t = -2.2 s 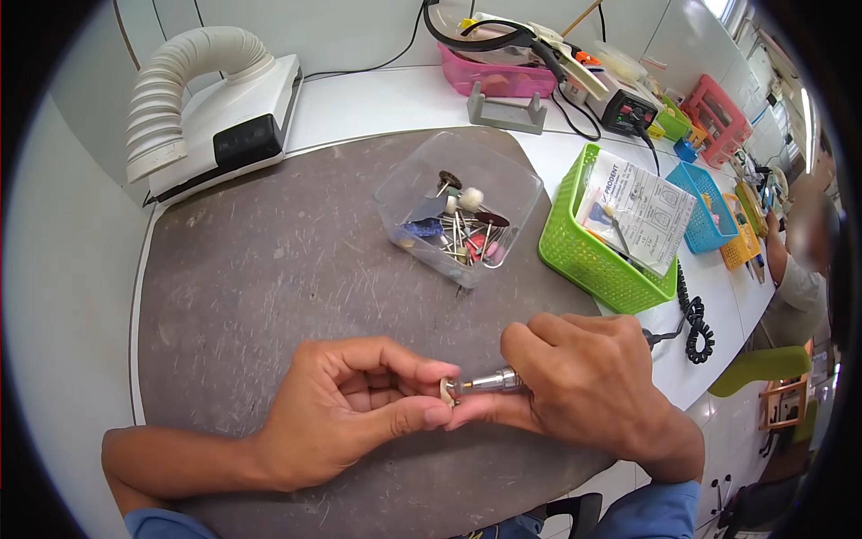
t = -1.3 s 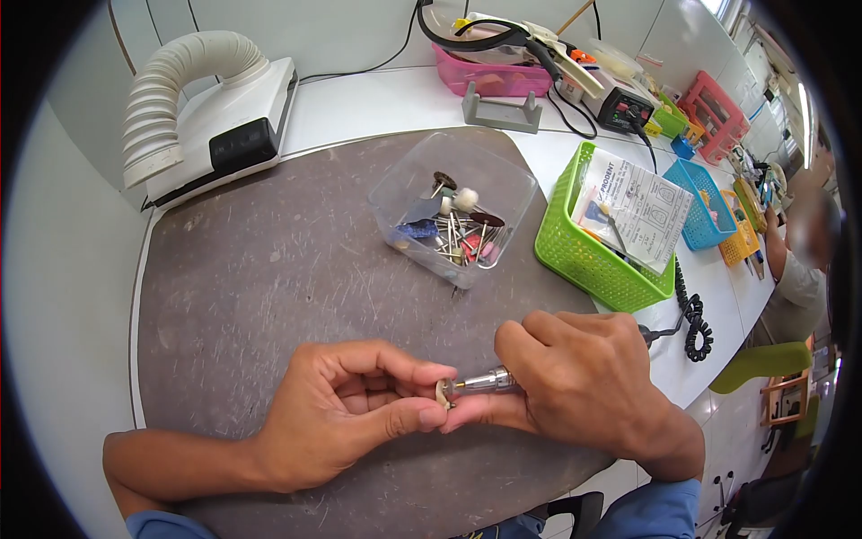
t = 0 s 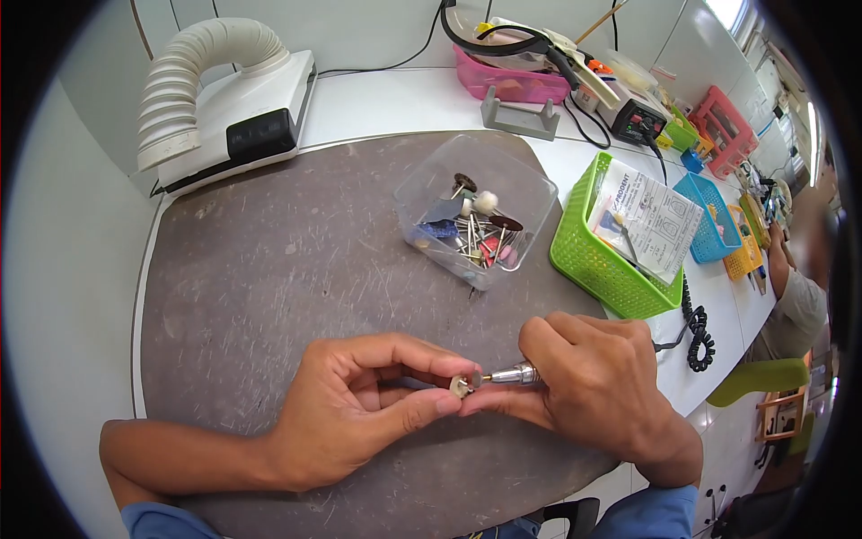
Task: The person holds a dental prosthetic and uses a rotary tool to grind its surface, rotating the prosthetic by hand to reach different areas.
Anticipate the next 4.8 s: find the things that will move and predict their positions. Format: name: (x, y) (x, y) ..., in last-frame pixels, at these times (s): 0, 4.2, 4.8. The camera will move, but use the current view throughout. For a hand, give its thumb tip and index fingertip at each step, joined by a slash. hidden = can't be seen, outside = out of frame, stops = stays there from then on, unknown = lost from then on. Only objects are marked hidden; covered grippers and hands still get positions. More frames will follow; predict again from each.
left hand: (452, 411)/(459, 366) (452, 416)/(451, 389) (452, 415)/(451, 388)

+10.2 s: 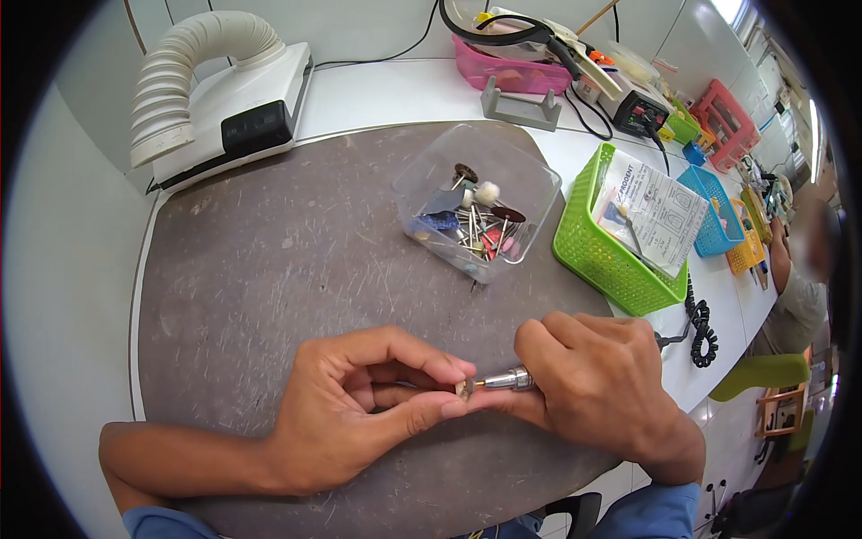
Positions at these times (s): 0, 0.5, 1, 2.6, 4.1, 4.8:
small ivory dental prosthetic: (462, 389) (463, 392) (461, 388) (456, 372) (454, 379) (453, 382)
left hand: (452, 408)/(450, 378) (454, 411)/(451, 380) (451, 406)/(452, 372) (449, 403)/(458, 351) (446, 400)/(451, 364) (445, 404)/(442, 364)

